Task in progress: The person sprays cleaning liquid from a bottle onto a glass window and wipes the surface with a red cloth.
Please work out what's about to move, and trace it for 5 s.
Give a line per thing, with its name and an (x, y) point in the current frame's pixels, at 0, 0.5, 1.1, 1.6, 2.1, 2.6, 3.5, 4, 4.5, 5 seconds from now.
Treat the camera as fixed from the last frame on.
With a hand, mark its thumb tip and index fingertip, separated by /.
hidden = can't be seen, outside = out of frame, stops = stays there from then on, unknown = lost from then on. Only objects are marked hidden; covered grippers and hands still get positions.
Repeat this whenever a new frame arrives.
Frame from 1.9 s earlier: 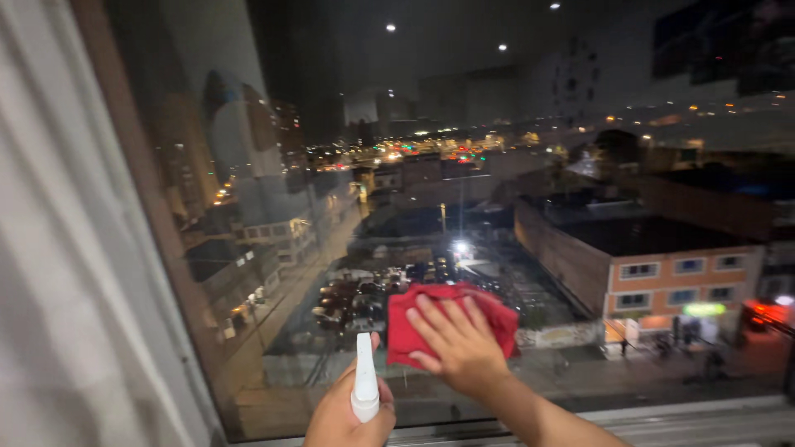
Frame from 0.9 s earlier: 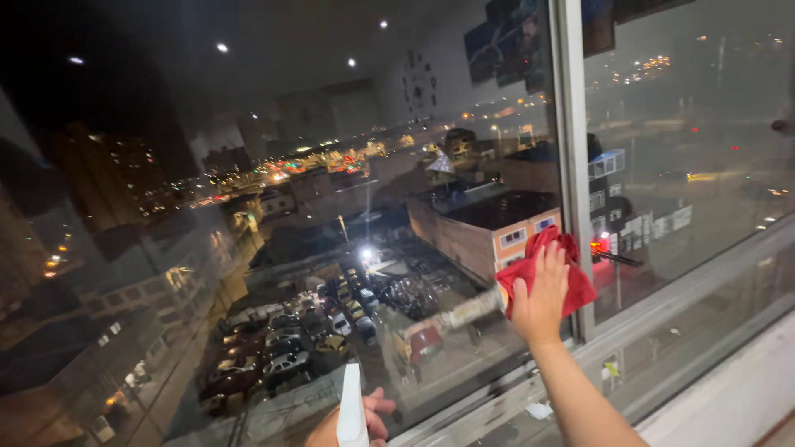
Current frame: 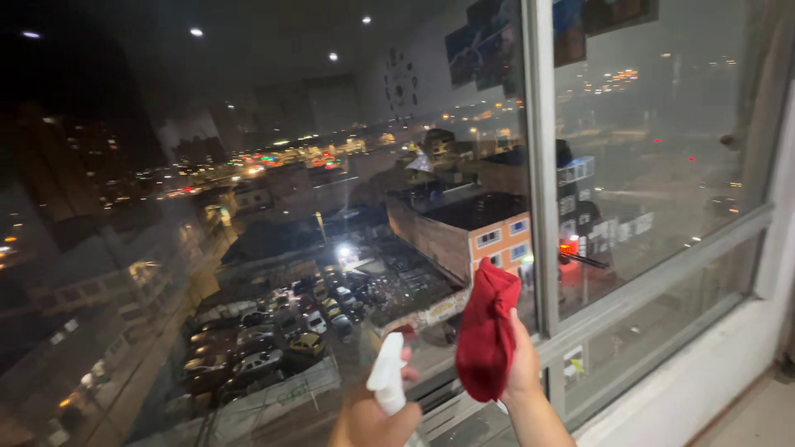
red cloth: (487, 330) (414, 338) (362, 303) (309, 333) (308, 354) (296, 362) (226, 359) (240, 353) (214, 361) (231, 353)
spray bottle with white trigger: (391, 391) (376, 395) (358, 386) (395, 398) (571, 398) (627, 391) (411, 424) outside (436, 386) (438, 420)
left hand: (404, 407)/(410, 353) (380, 371)/(397, 348) (372, 359)/(388, 345) (312, 358)/(300, 330) (292, 373)/(292, 344) (276, 385)/(276, 353) (209, 399)/(210, 360) (228, 406)/(225, 368) (201, 406)/(201, 365) (213, 406)/(217, 360)
right hand: (508, 310)/(488, 299) (427, 299)/(418, 290) (341, 365)/(342, 364) (374, 342)/(352, 327) (501, 336)/(503, 351) (560, 315)/(572, 337) (353, 386)/(355, 402) (277, 410)/(275, 415) (394, 330)/(381, 342) (379, 387)/(392, 413)

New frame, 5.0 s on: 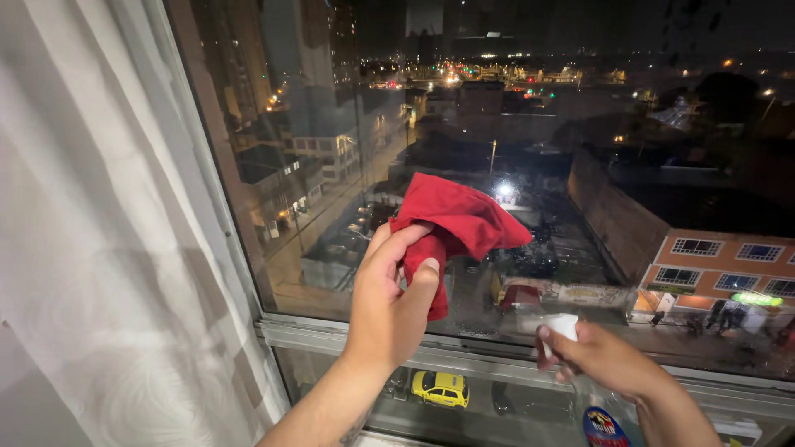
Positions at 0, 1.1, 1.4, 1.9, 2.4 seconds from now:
red cloth: (452, 228) (494, 265) (538, 274) (518, 302) (532, 341)
spray bottle with white trigger: (591, 395) (534, 362) (495, 348) (459, 351) (460, 355)
left hand: (427, 263)/(439, 229) (509, 337)/(510, 285) (507, 351)/(504, 295) (476, 333)/(496, 290) (473, 335)/(495, 295)
right hand: (540, 329)/(541, 358) (548, 285)/(516, 282) (480, 304)/(483, 281) (533, 317)/(538, 279) (575, 299)/(545, 292)

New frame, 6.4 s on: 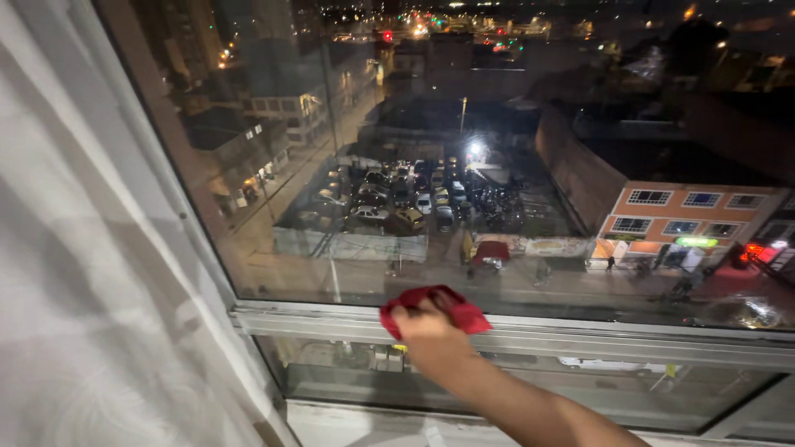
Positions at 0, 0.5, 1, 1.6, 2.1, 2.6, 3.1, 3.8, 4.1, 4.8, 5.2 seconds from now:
red cloth: (435, 310) (503, 318) (528, 328) (549, 334) (572, 343) (673, 354) (752, 364) outside (740, 417) (627, 443) (597, 411)
spray bottle with white trigger: hidden hidden (440, 430) (480, 388) (481, 392) (473, 401) (481, 410) (480, 418) (490, 418) (540, 408) (527, 395)
right hand: (420, 336)/(402, 316) (480, 345)/(464, 324) (504, 349)/(485, 326) (513, 355)/(504, 334) (537, 356)/(524, 340) (627, 373)/(619, 354) (704, 370)/(685, 354) (753, 379)/(739, 356) (790, 395)/(787, 380) (663, 419)/(644, 388) (672, 396)/(641, 387)

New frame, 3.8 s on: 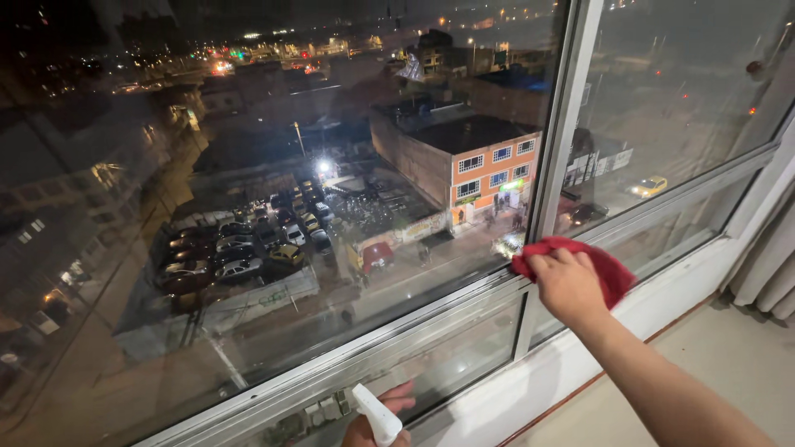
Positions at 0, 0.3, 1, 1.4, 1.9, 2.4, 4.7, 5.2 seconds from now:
red cloth: (576, 268) (543, 306) (487, 370) (457, 359) (452, 375) (458, 405) (513, 291) (438, 331)
spray bottle with white trigger: (381, 422) (389, 417) (416, 383) (402, 379) (401, 382) (411, 383) hidden hidden
left hand: (406, 432)/(413, 403) (411, 426)/(422, 400) (442, 365)/(432, 374) (427, 360)/(418, 382) (425, 367)/(419, 381) (430, 381)/(410, 398) unknown
right hand: (542, 275)/(530, 263) (560, 275)/(555, 266) (505, 335)/(486, 319) (499, 316)/(480, 320) (473, 347)/(464, 330) (442, 384)/(458, 377) (493, 280)/(502, 271) (423, 317)/(423, 308)

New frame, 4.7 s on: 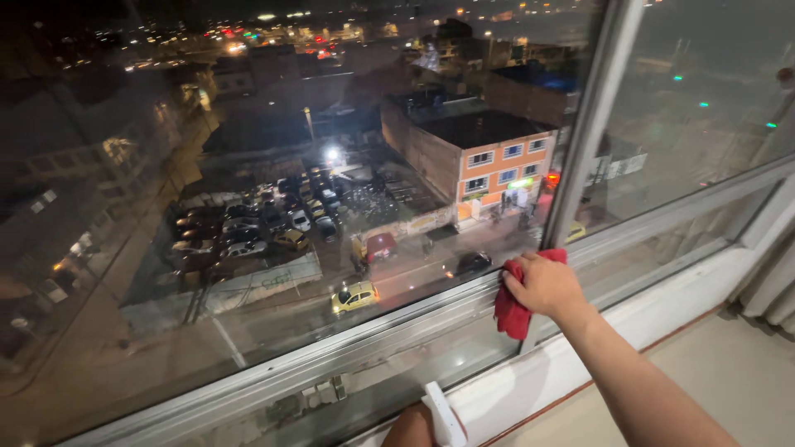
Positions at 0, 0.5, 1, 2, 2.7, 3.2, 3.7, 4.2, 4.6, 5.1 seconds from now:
red cloth: (522, 291) (445, 324) (337, 361) (187, 408) (145, 426) (121, 425) (109, 428) (178, 421) (239, 397) (359, 336)
spray bottle with white trigger: hidden hidden (356, 434) outside outside outside outside outside (268, 441) (367, 384)
right hand: (503, 278)/(512, 270) (431, 310)/(431, 301) (318, 357)/(326, 358) (172, 395)/(198, 403) (138, 418)/(159, 426) (117, 424)/(136, 422) (122, 425)/(133, 422) (179, 425)/(200, 423) (240, 403)/(245, 402) (356, 343)/(360, 338)

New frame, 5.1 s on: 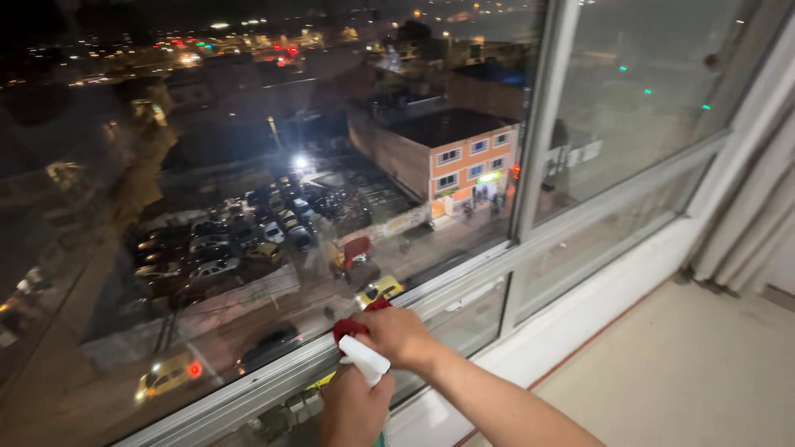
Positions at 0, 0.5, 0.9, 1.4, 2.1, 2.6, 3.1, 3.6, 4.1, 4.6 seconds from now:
red cloth: (355, 325) (439, 285) (479, 266) (489, 260) (509, 298) (498, 294) (477, 304) (519, 241) (502, 218) (424, 256)
spray bottle with white trigger: (369, 372) (444, 352) (483, 334) (495, 323) (447, 309) (429, 317) (453, 336) (449, 333) (454, 357) (447, 363)
left hand: (380, 376)/(377, 354) (457, 336)/(456, 339) (493, 315)/(497, 307) (517, 304)/(509, 301) (468, 290)/(473, 256) (451, 299)/(444, 304) (461, 294)/(453, 305) (465, 312)/(473, 305) (467, 363)/(482, 350) (453, 373)/(476, 361)
right hand: (354, 333)/(356, 328) (427, 297)/(446, 295) (469, 280)/(458, 273) (489, 262)/(472, 258) (517, 254)/(506, 256) (507, 253)/(499, 256) (467, 323)/(484, 312) (518, 244)/(526, 240) (491, 226)/(510, 194) (407, 280)/(416, 241)

